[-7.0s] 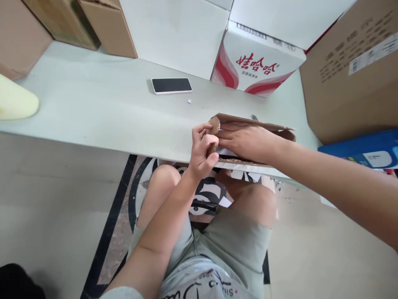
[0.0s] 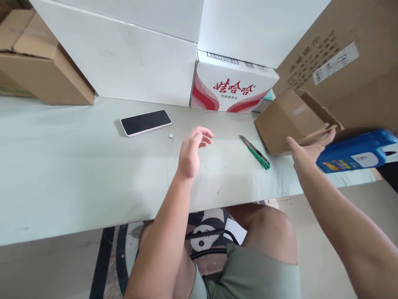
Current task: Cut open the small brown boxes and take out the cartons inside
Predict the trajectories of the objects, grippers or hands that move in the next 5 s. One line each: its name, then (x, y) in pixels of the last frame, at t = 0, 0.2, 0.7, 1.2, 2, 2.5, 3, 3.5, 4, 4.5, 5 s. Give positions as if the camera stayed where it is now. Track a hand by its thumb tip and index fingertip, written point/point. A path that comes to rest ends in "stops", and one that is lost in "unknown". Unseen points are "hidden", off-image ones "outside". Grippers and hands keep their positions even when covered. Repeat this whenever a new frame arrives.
small brown cardboard box: (295, 122) (289, 113) (283, 96) (280, 86) (145, 117) hidden hidden hidden hidden hidden hidden
small brown cardboard box: (45, 62) (45, 62) (45, 62) (45, 62) (45, 62) (43, 69) (47, 68) (40, 81) (55, 81) (54, 81) (55, 121)
left hand: (202, 131)/(212, 140) (203, 131)/(214, 141) (207, 134)/(206, 151) (208, 129)/(201, 147) (79, 137)/(102, 171) outside outside outside outside outside outside
right hand: (285, 142)/(332, 129) (276, 132)/(316, 121) (270, 114)/(302, 103) (263, 100)/(291, 88) (140, 113)/(130, 94) (47, 96)/(38, 73) (29, 105)/(47, 83) (45, 96)/(70, 100) (49, 83)/(71, 81) (49, 78)/(75, 85) (71, 127)/(90, 134)

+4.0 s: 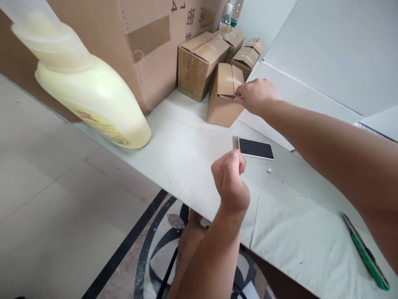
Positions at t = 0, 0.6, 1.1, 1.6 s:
small brown cardboard box: (225, 95) (225, 95) (232, 125) (320, 226)
left hand: (236, 151)/(231, 179) (235, 149)/(227, 179) (243, 157)/(235, 185) (300, 179)/(295, 181)
right hand: (233, 98)/(240, 100) (235, 96)/(242, 103) (254, 138)/(255, 145) unknown

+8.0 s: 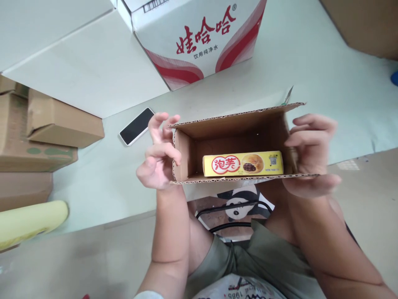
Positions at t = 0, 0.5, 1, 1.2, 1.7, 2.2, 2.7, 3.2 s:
small brown cardboard box: (233, 148) (236, 149) (232, 147) (232, 152) (239, 158) (231, 162) stops
yellow snack carton: (243, 164) (243, 164) (244, 163) (240, 165) (253, 164) hidden (239, 28) outside
left hand: (145, 160)/(168, 162) (154, 172)/(164, 177) (232, 177)/(242, 151) (224, 179)/(237, 151) (228, 181)/(228, 167) unknown
right hand: (338, 184)/(277, 143) (316, 173)/(288, 149) (310, 168)/(285, 149) (315, 171)/(285, 152) (317, 158)/(285, 147) (307, 154)/(281, 144) (366, 93)/(378, 42) outside

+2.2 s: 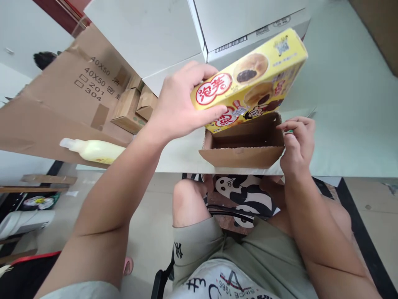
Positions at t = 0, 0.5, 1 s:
yellow snack carton: (249, 83) (244, 69) (259, 21)
left hand: (226, 110)/(221, 88) (225, 61)/(224, 57) (214, 6)/(222, 38)
right hand: (286, 134)/(275, 129) (302, 96)/(314, 75) (286, 24)/(269, 34)

